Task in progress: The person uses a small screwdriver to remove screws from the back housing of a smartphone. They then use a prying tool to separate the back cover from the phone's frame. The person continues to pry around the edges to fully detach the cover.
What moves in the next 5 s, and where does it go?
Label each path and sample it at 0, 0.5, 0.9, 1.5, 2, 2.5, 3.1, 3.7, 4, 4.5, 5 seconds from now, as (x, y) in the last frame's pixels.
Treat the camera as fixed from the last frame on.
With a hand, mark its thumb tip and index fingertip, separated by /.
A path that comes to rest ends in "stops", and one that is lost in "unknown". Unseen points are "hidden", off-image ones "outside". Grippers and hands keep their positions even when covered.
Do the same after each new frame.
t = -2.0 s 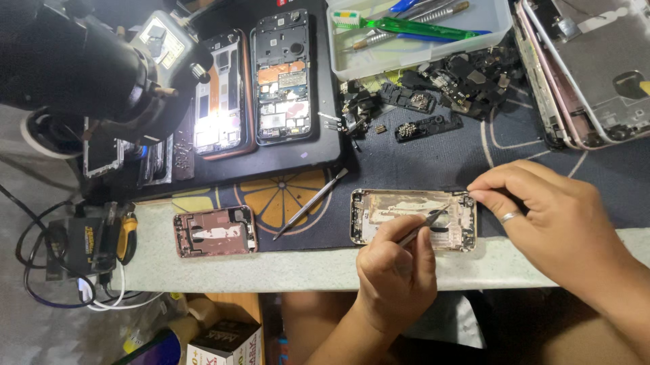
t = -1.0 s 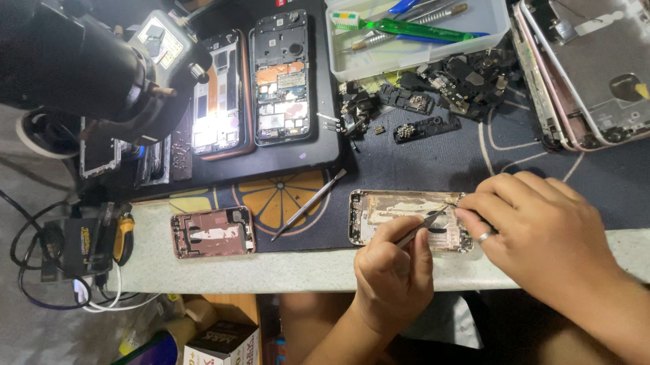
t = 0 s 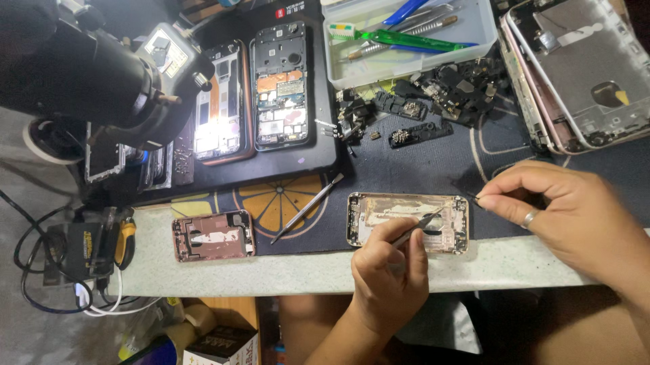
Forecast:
gold phone back housing: (407, 223) (407, 223) (407, 223) (407, 223) (407, 223) (407, 223) (407, 223) (417, 225) stops
small screwdriver with red cap: (410, 233) (413, 231) (417, 232) (414, 230) (412, 233) (407, 235) (405, 231) (400, 228) (400, 228) (389, 218) (386, 219)
small black phone component: (473, 199) (491, 188) (408, 143) (335, 117) (327, 108) (332, 113) hidden hidden hidden hidden hidden
left hand: (420, 233)/(391, 242) (421, 234)/(392, 243) (429, 233)/(400, 242) (429, 232)/(397, 242) (429, 234)/(394, 243) (423, 236)/(393, 242) (420, 233)/(389, 243) (398, 238)/(364, 246) (398, 234)/(363, 234) (397, 221)/(367, 226) (394, 222)/(366, 226)
right hand: (484, 204)/(485, 197) (507, 187)/(495, 187) (429, 152)/(422, 137) (338, 112)/(345, 106) (334, 106)/(339, 98) (337, 108)/(347, 103) (442, 172)/(453, 141) (463, 263)/(465, 181) (452, 221)/(454, 192) (485, 207)/(479, 201) (453, 270)/(460, 212)

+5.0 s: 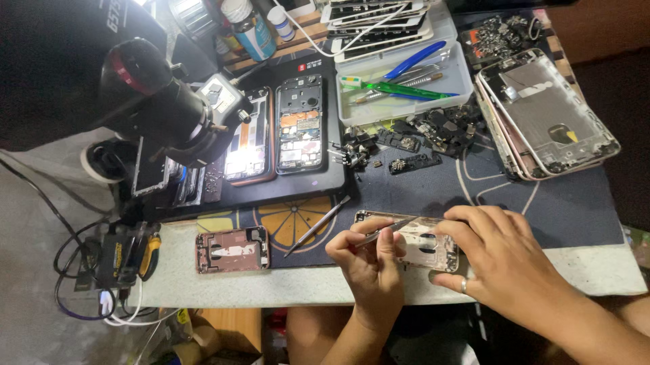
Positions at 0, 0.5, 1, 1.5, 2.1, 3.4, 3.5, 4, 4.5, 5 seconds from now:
gold phone back housing: (408, 241) (428, 263) (462, 281) (433, 272) (437, 265) (443, 280) (443, 280) (445, 285) (448, 287) (439, 276)
small screwdriver with red cap: (382, 233) (316, 283) (358, 317) (352, 300) (355, 287) (370, 297) stops
left hand: (389, 237)/(365, 239) (332, 264)/(313, 263) (406, 315)/(390, 291) (413, 318)/(414, 323) (414, 308)/(414, 310) (427, 344)/(416, 348) (426, 341)/(416, 346) (427, 345)/(425, 346) (428, 342)/(422, 343) (429, 316)/(429, 324)
right hand: (439, 280)/(443, 229) (484, 292)/(478, 224) (522, 273)/(493, 214) (491, 226)/(483, 225) (451, 254)/(444, 220) (465, 245)/(454, 238) (467, 244)/(454, 240) (468, 242)/(458, 247) (466, 242)/(460, 253) (474, 263)/(464, 254)

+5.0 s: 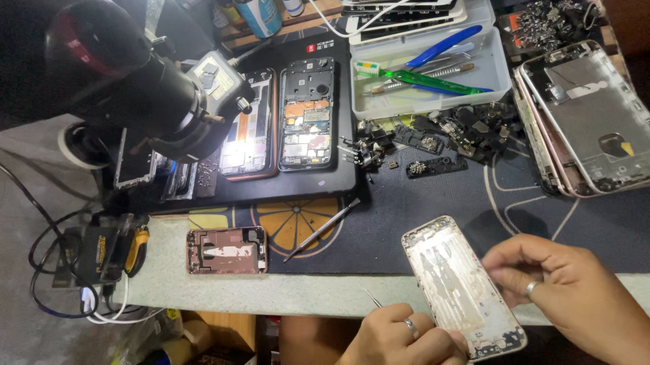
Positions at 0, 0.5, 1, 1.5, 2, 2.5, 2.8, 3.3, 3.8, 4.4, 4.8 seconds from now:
small screwdriver with red cap: (380, 306) (390, 308) (389, 297) (395, 293) (394, 291) (397, 293) (391, 293) (407, 287) stops
left hand: (449, 333)/(449, 342) (478, 358)/(466, 339) (414, 291)/(393, 283) (405, 288)/(395, 288) (406, 289)/(398, 290) (409, 295)/(397, 297) (401, 290)/(388, 288) (420, 297)/(411, 292) (421, 300)/(413, 292) (414, 312)/(417, 298) (413, 318)/(416, 298)
right hand: (498, 274)/(486, 262) (475, 273)/(458, 258) (470, 272)/(451, 252) (474, 276)/(456, 248) (474, 276)/(455, 250) (475, 276)/(457, 251) (477, 280)/(461, 253) (479, 274)/(458, 249) (479, 273)/(458, 248) (457, 277)/(444, 241) (470, 277)/(435, 249)

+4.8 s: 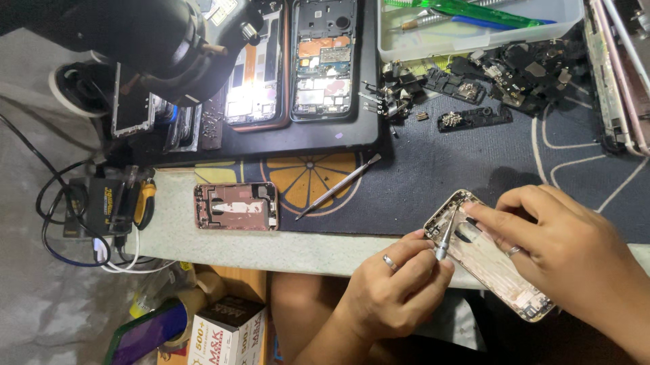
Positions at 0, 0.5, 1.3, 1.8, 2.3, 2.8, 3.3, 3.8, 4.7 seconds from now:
gold phone back housing: (490, 255) (491, 255) (496, 255) (497, 257) (505, 254) (507, 258) (506, 258) (506, 258) (515, 257)
left hand: (441, 282)/(447, 262) (445, 282)/(451, 266) (448, 285)/(452, 274) (445, 293)/(454, 275) (448, 291)/(458, 271) (448, 296)/(458, 274) (450, 291)/(459, 272) (449, 300)/(458, 275) (447, 291)/(458, 272)
right hand: (507, 239)/(469, 208) (495, 239)/(471, 208) (494, 219)/(476, 200) (487, 214)/(479, 199) (479, 218)/(483, 202) (496, 223)/(474, 196) (483, 226)/(481, 198) (480, 223)/(479, 199) (508, 188)/(496, 184)

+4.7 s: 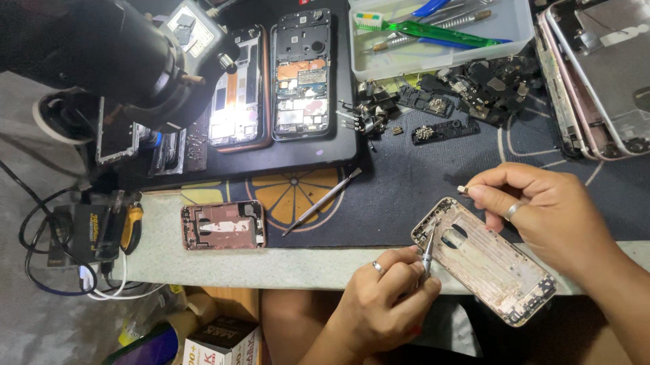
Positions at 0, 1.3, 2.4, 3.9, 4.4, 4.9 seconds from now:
gold phone back housing: (483, 262) (483, 262) (482, 268) (497, 254) (519, 223) (541, 243)
small screwdriver with red cap: (426, 266) (426, 260) (418, 257) (388, 254) (367, 246) (370, 247)
tiny metal phone bracket: (461, 190) (435, 106) hidden hidden hidden hidden
left hand: (428, 298)/(436, 278) (427, 292)/(430, 282) (422, 268)/(426, 254) (395, 253)/(389, 241) (378, 246)/(372, 238) (382, 244)/(378, 241)
right hand: (478, 195)/(468, 191) (445, 114)/(450, 103) (512, 321)/(494, 271) (543, 324)/(518, 276) (557, 258)/(536, 233) (566, 263)/(540, 236)

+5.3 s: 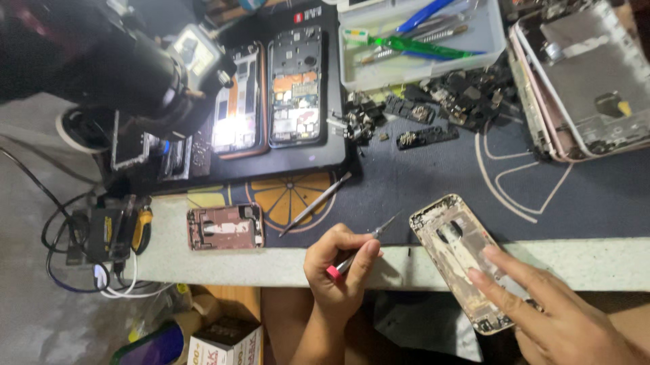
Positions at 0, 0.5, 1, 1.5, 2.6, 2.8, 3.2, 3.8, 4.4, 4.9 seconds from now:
gold phone back housing: (469, 264) (469, 268) (612, 72) (568, 77) stops
pink phone back housing: (224, 227) (224, 227) (224, 227) (224, 227) (219, 232) (201, 236) (435, 214) (452, 203) stops
small screwdriver with red cap: (362, 247) (366, 243) (371, 245) (376, 244) (240, 268) (223, 281) (458, 291) (398, 254) (406, 265) (410, 266)
left hand: (374, 241)/(370, 242) (373, 243)/(372, 244) (379, 247)/(375, 248) (378, 252)/(375, 247) (228, 268)/(232, 245) (210, 275)/(214, 254) (440, 264)/(437, 239) (427, 241)/(396, 195) (412, 229)/(403, 219) (407, 227)/(399, 218)
right hand: (515, 321)/(482, 279) (512, 315)/(503, 287) (581, 194)/(592, 174) (560, 181)/(570, 160) (543, 204)/(572, 164) (522, 242)/(536, 189) (489, 223)/(475, 212) (520, 183)/(485, 193) (528, 172)/(490, 193) (524, 175)/(488, 190)

